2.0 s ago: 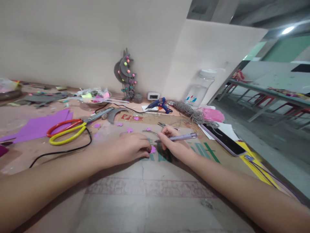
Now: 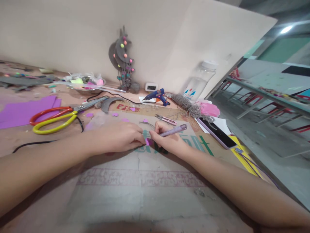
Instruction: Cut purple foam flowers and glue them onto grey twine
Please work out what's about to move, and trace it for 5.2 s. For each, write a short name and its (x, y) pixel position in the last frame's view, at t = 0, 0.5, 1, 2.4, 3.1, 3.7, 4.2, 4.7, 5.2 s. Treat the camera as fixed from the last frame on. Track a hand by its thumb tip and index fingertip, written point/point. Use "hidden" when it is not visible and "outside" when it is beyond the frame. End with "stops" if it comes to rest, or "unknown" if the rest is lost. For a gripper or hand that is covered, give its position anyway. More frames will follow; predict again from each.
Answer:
purple pen: (171, 131) (179, 130) (176, 133) (99, 97) (120, 99) (110, 90) (117, 98) (105, 98) (98, 101)
purple foam flower: (148, 142) (147, 140) hidden (125, 118) (125, 118) (125, 118) (125, 118) (125, 118) hidden
left hand: (143, 144)/(148, 146) (144, 141)/(148, 140) unknown
right hand: (150, 132)/(158, 135) (155, 124)/(160, 129) (157, 127)/(158, 128) (159, 129)/(157, 130) (158, 134)/(155, 130) (157, 133)/(154, 131) (157, 133)/(154, 133) (160, 129)/(158, 129) (158, 127)/(158, 130)

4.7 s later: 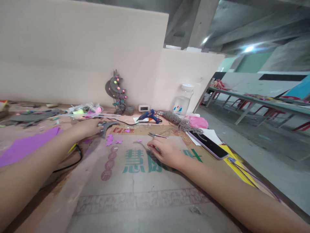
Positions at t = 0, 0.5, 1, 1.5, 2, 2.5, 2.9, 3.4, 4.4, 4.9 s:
purple pen: (102, 124) (95, 128) stops
loose tangle of grey twine: (185, 126) (185, 126) (185, 126) (185, 126) (186, 126) (187, 127) (191, 126) (191, 128) (190, 139) (188, 139)
left hand: (106, 127)/(107, 125) (132, 136)/(134, 137) (141, 139)/(140, 139) stops
right hand: (151, 147)/(149, 148) (150, 145)/(151, 148) (151, 143)/(149, 141) (156, 144)/(152, 142) (170, 122)/(172, 124) (199, 111)/(192, 98) (209, 112)/(199, 100) (176, 131)/(175, 129) (177, 126)/(179, 128) (168, 119)/(168, 120)

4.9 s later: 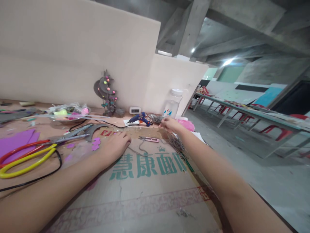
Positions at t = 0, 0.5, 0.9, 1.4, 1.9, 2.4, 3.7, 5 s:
purple foam flower: hidden hidden hidden (127, 141) (128, 141) hidden (123, 140) (132, 147)
loose tangle of grey twine: (176, 142) (175, 142) (174, 142) (175, 140) (175, 140) (175, 140) (174, 138) (170, 137)
small pink thread snips: (150, 139) (150, 139) (150, 139) (147, 138) (159, 129) (150, 133) stops
left hand: (129, 142)/(129, 143) (130, 141)/(129, 143) (128, 141)/(128, 143) (127, 140)/(127, 141) (129, 142)/(129, 141) (126, 141)/(126, 143) (123, 139)/(124, 140) (129, 146)/(127, 152)
right hand: (158, 122)/(158, 123) (171, 82)/(168, 83) (166, 114)/(166, 115) (154, 141)/(154, 139) (160, 132)/(160, 130) (150, 136)/(151, 134) (133, 157)/(134, 157) (134, 146)/(133, 151)

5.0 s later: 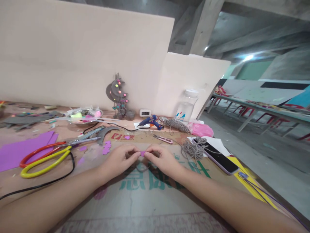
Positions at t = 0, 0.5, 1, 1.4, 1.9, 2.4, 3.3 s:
purple foam flower: (142, 153) (139, 150) (139, 151) (137, 147) (137, 146) (138, 148) (139, 149)
loose tangle of grey twine: (193, 150) (189, 141) (176, 135) (174, 139) (177, 146) (177, 141) hidden
blue hot glue gun: (151, 122) (151, 122) (150, 120) (161, 118) (165, 145) (155, 126) (151, 119)
left hand: (140, 153)/(138, 159) (135, 149)/(134, 155) (135, 150)/(134, 155) (135, 147)/(133, 152) (134, 145)/(131, 151) (135, 148)/(134, 153) (135, 149)/(134, 154)
right hand: (145, 153)/(144, 159) (162, 130)/(162, 122) (151, 124)/(153, 122) (158, 124)/(158, 123) (160, 151)/(160, 148) (155, 132)/(155, 131) (150, 123)/(150, 124)

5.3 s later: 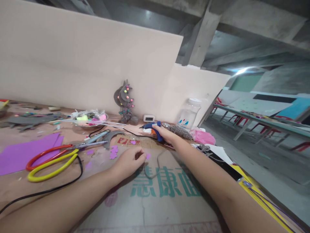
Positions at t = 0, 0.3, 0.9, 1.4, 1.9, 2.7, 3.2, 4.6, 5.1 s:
purple foam flower: (148, 156) (148, 155) (145, 151) (143, 147) stops
loose tangle of grey twine: (201, 150) (202, 148) (201, 156) (196, 156) stops
blue hot glue gun: hidden (157, 122) (174, 144) (169, 153) (166, 156) (166, 156) (166, 156) (168, 150) (164, 115)
left hand: (145, 155)/(143, 161) (145, 155)/(143, 160) (143, 149)/(140, 156) (141, 146)/(139, 153) stops

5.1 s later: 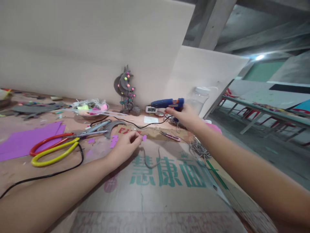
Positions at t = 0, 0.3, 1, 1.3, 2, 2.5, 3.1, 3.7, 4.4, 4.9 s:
purple foam flower: (144, 138) (144, 138) (145, 139) (145, 139) (150, 152) (150, 150) (148, 145) (150, 154) (147, 143) (150, 150)
loose tangle of grey twine: (200, 149) (202, 148) (206, 146) (204, 148) (202, 149) stops
blue hot glue gun: (168, 104) (160, 115) (161, 118) stops
left hand: (143, 137)/(140, 143) (143, 138)/(139, 143) (143, 138)/(140, 144) (144, 138)/(140, 144) (148, 151)/(146, 156) (148, 149)/(146, 154) (148, 144)/(145, 150) (149, 153)/(147, 158) (147, 143)/(143, 148) (146, 149)/(145, 155)
right hand: (166, 110)/(167, 110) (159, 117)/(160, 118) (160, 142)/(161, 136) (150, 161)/(151, 159) (157, 148)/(155, 147) (155, 151)/(152, 138) (158, 149)/(156, 151) (158, 149)/(152, 142) (157, 152)/(153, 153) (156, 153)/(151, 154)

